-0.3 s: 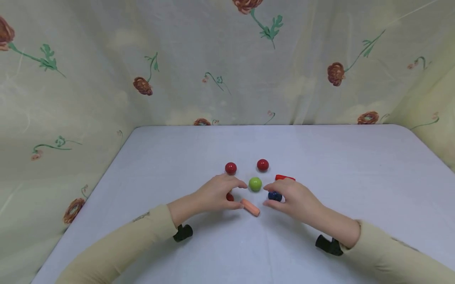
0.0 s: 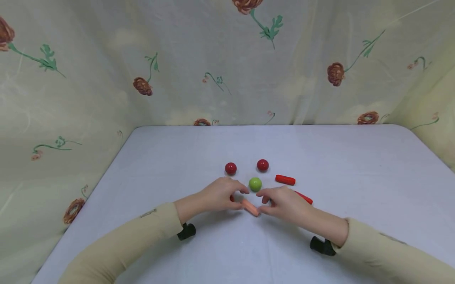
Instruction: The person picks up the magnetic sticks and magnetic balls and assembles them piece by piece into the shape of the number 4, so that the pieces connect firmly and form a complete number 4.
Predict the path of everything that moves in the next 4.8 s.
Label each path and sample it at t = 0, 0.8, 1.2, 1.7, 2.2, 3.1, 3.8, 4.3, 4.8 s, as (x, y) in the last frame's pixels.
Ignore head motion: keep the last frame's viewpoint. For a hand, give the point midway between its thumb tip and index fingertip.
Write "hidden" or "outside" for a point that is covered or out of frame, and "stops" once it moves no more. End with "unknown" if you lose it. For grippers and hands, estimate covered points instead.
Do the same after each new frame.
blue magnetic ball: hidden hidden hidden hidden hidden (275, 197) (270, 208) stops
left hand: (250, 197) (248, 200) (248, 205) (250, 207) (252, 208) (253, 208) (253, 204) (252, 205) (238, 189)
right hand: (261, 200) (258, 205) (260, 207) (259, 209) (260, 204) (276, 195) (271, 204) stops

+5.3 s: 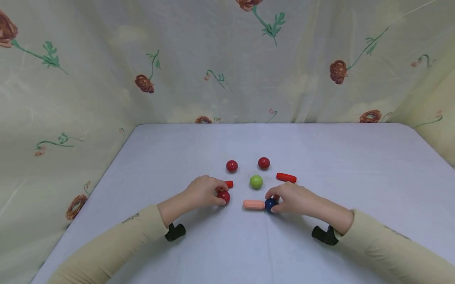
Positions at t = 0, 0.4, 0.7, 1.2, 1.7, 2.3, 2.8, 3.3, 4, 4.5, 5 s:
peach magnetic stick: (254, 204) (253, 203) (252, 203) (251, 204) (245, 208) (245, 209) (244, 208) (240, 200) (240, 194) stops
blue magnetic ball: (271, 205) (270, 204) (270, 203) (268, 203) (259, 199) (254, 196) (249, 193) (241, 186) (239, 181) stops
red magnetic ball: (223, 198) (232, 201) (235, 202) (234, 205) (230, 218) (234, 224) (237, 224) (238, 218) (240, 211) stops
red magnetic stick: (303, 196) (303, 196) (303, 196) (303, 196) (303, 196) (303, 196) (303, 196) (301, 195) (300, 195) (289, 201) (273, 206)
left hand: (232, 195) (239, 198) (242, 199) (242, 201) (236, 213) (240, 220) (243, 220) (243, 215) (245, 207) stops
right hand: (271, 202) (270, 201) (269, 200) (268, 200) (261, 196) (258, 193) (286, 184) (298, 194) (299, 194) (290, 200) (274, 204)

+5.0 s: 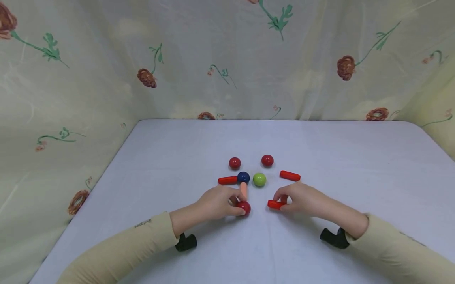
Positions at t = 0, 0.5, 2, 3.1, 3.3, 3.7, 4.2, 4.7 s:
red magnetic stick: (277, 205) (268, 210) (262, 210) stops
green magnetic ball: (259, 180) (259, 180) (259, 180) (264, 182) (270, 185) (282, 202) (282, 212) (281, 210)
right hand: (277, 203) (269, 207) (265, 178) (264, 180) (269, 184) (280, 199) (281, 208) (279, 207)

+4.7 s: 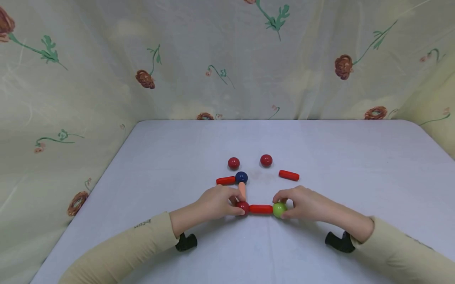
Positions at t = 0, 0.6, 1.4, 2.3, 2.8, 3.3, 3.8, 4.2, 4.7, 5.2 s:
red magnetic stick: (225, 181) (225, 181) (225, 181) (227, 180) (227, 180) (225, 190) (223, 192) (225, 189) (240, 183) (250, 185)
left hand: (248, 205) (248, 205) (229, 178) (230, 179) (230, 178) (228, 185) (226, 189) (229, 187) (243, 181) (251, 182)
right hand: (278, 207) (277, 208) (258, 183) (243, 174) (243, 174) (245, 173) (246, 172) (246, 168) (251, 174) (256, 182)

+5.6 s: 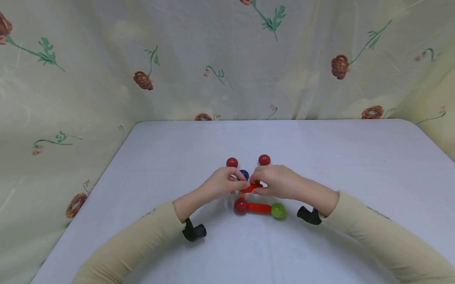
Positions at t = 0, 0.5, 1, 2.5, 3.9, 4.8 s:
red magnetic stick: (251, 188) (268, 183) (276, 189) stops
left hand: (251, 181) (248, 199) (248, 203) (248, 204) (248, 204) (262, 205)
right hand: (256, 187) (271, 181) (277, 183) (275, 185) (279, 183) (264, 158)

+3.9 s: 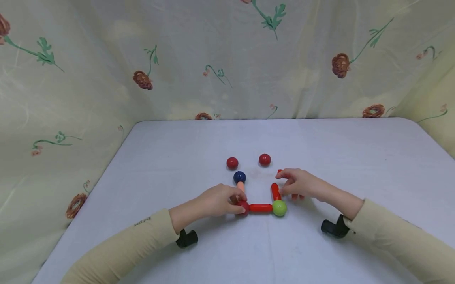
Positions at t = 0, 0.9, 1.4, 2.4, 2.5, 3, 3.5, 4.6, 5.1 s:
red magnetic ball: (264, 159) (263, 160) (265, 162) (272, 171) (274, 173) (276, 175) stops
red magnetic stick: (280, 172) (280, 172) (280, 172) (280, 172) (280, 172) (280, 172) (280, 172) (296, 187) (298, 201)
left hand: (249, 204) (263, 205) (267, 203) (282, 204) (282, 204) (282, 205) (283, 205) (265, 205) (263, 204)
right hand: (279, 182) (264, 158) (266, 159) (273, 168) (275, 170) (277, 173) (274, 174) (291, 183) (294, 196)

